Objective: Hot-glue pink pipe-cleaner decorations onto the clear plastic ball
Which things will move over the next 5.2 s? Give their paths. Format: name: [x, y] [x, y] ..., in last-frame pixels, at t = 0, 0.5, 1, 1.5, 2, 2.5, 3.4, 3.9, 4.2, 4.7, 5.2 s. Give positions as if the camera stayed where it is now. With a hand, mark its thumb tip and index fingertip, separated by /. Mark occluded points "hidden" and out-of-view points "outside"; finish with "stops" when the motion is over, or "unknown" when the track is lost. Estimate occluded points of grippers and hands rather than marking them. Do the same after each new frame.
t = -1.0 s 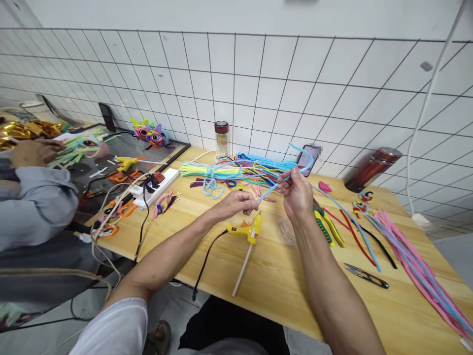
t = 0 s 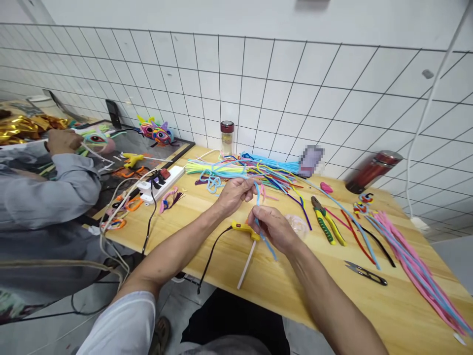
light blue pipe cleaner: [258, 207] [257, 207] [262, 210] [261, 215] [267, 208] [267, 210] [268, 209] [261, 210] [262, 209] [267, 211] [267, 215]
left hand: [255, 178]/[258, 186] [258, 181]/[255, 191] [262, 187]/[258, 195] [266, 191]/[260, 199] [267, 190]/[263, 195] [260, 182]/[257, 190] [260, 187]/[261, 189] [257, 185]/[256, 189] [253, 179]/[253, 184] [259, 182]/[265, 189] [262, 187]/[262, 199]
right hand: [252, 206]/[250, 226] [257, 215]/[255, 229] [261, 217]/[259, 229] [262, 218]/[261, 226] [266, 217]/[268, 229] [272, 223]/[270, 225] [269, 224]/[268, 236] [265, 224]/[270, 233] [266, 228]/[267, 234] [270, 224]/[269, 230] [272, 225]/[275, 233]

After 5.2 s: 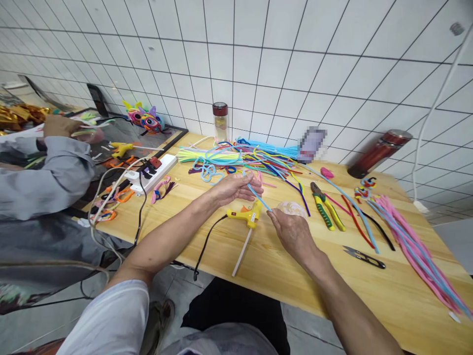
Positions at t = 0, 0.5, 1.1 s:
left hand: [256, 172]/[257, 186] [259, 178]/[264, 181] [261, 182]/[254, 191]

